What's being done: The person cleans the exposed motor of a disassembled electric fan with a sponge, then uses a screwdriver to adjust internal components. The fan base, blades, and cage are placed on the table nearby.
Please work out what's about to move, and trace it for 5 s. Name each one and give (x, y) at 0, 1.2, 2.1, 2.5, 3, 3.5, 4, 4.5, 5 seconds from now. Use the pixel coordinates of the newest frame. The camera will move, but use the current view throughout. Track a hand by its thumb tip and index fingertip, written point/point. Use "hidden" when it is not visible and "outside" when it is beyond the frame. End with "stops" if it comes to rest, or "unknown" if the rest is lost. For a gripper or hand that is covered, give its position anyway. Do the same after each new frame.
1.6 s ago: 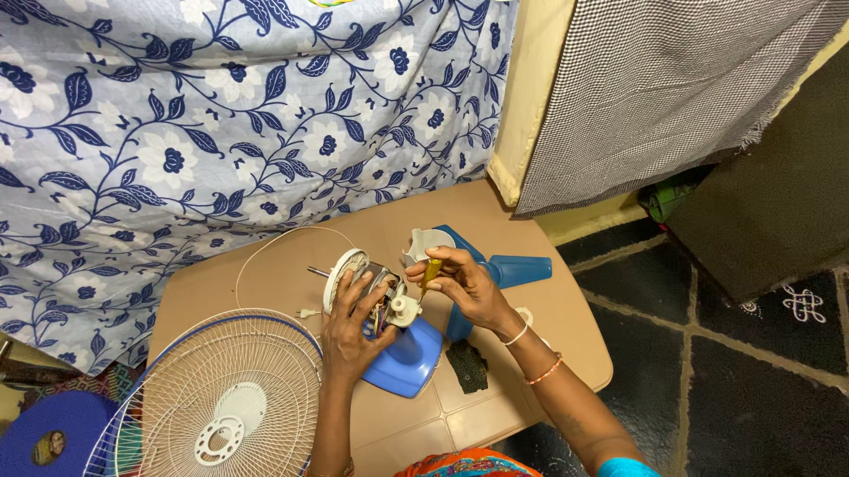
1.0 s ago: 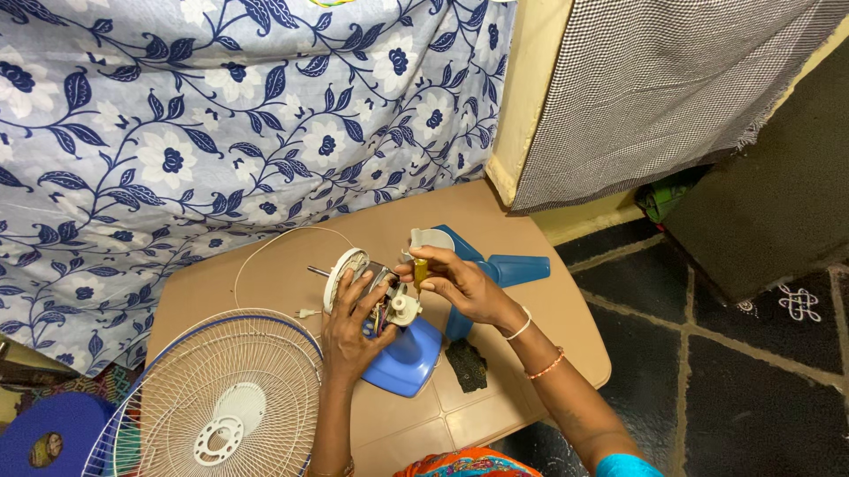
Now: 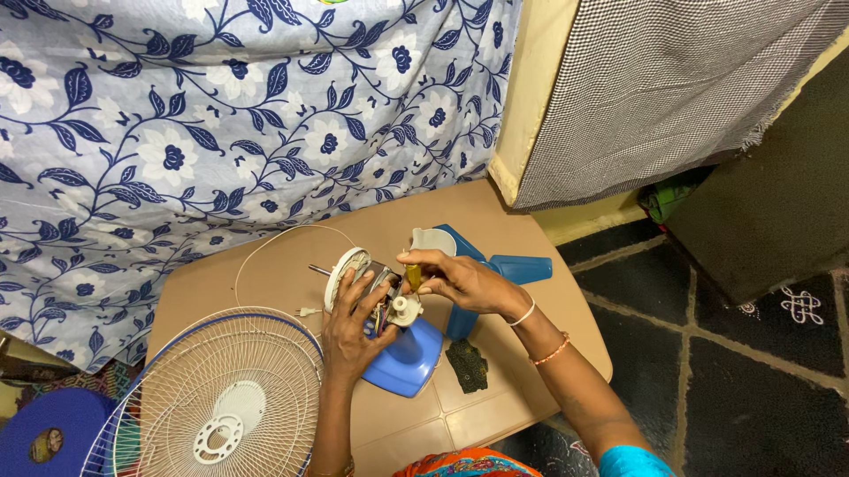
yellow-handled screwdriver: (413, 278) (457, 308) (443, 274) (425, 271) stops
right hand: (422, 290)/(400, 254) (456, 308)/(460, 280) (445, 282)/(445, 248) (426, 275)/(415, 249) (417, 286)/(395, 248) (420, 280)/(399, 238) (422, 277)/(405, 236) (414, 290)/(403, 247) (424, 278)/(410, 244)

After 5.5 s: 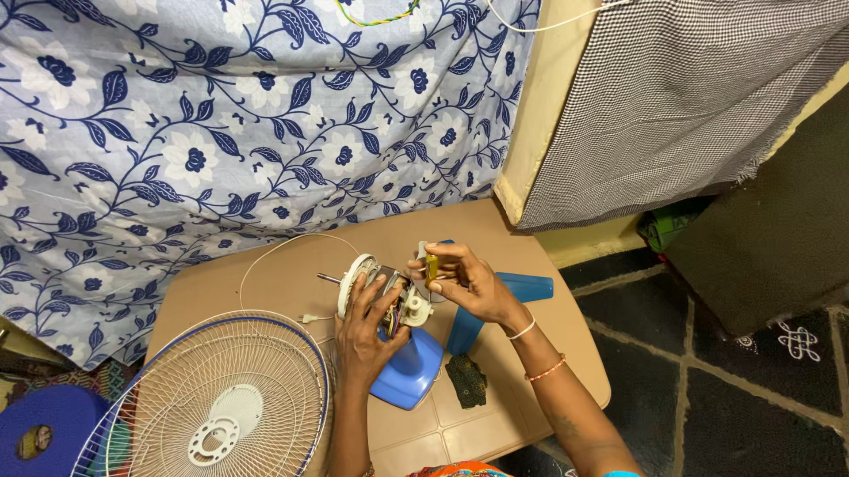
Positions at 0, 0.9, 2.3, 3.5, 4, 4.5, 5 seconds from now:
right hand: (434, 287)/(427, 250) (439, 281)/(437, 242) (444, 275)/(447, 236) (440, 286)/(435, 252) (431, 295)/(423, 258) (443, 287)/(451, 247) (441, 290)/(450, 251)

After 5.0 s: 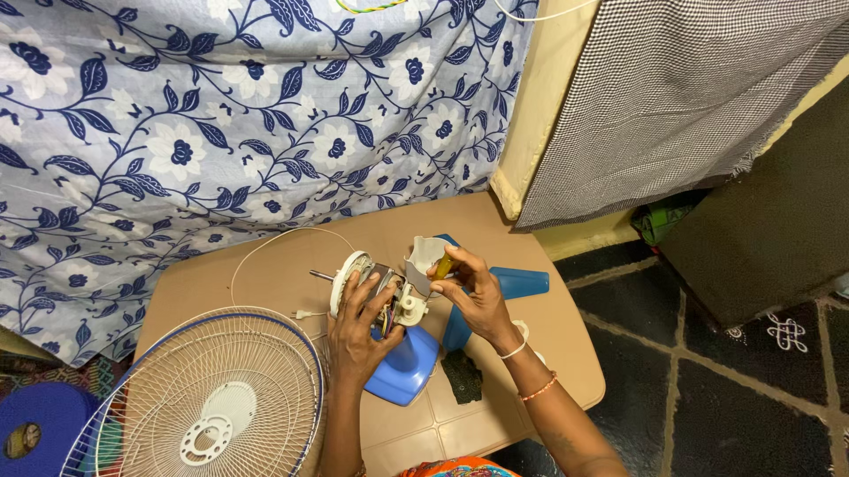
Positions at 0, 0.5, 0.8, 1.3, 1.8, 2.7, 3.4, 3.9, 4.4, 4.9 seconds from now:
yellow-handled screwdriver: (442, 270) (432, 278) (431, 278) (429, 280) (427, 272) stops
right hand: (437, 289)/(447, 249) (439, 291)/(434, 256) (437, 290)/(429, 255) (436, 294)/(423, 260) (434, 278)/(423, 250) (430, 283)/(422, 246) (417, 288)/(423, 245) (418, 289)/(415, 240) (420, 287)/(418, 249) (426, 283)/(427, 249)

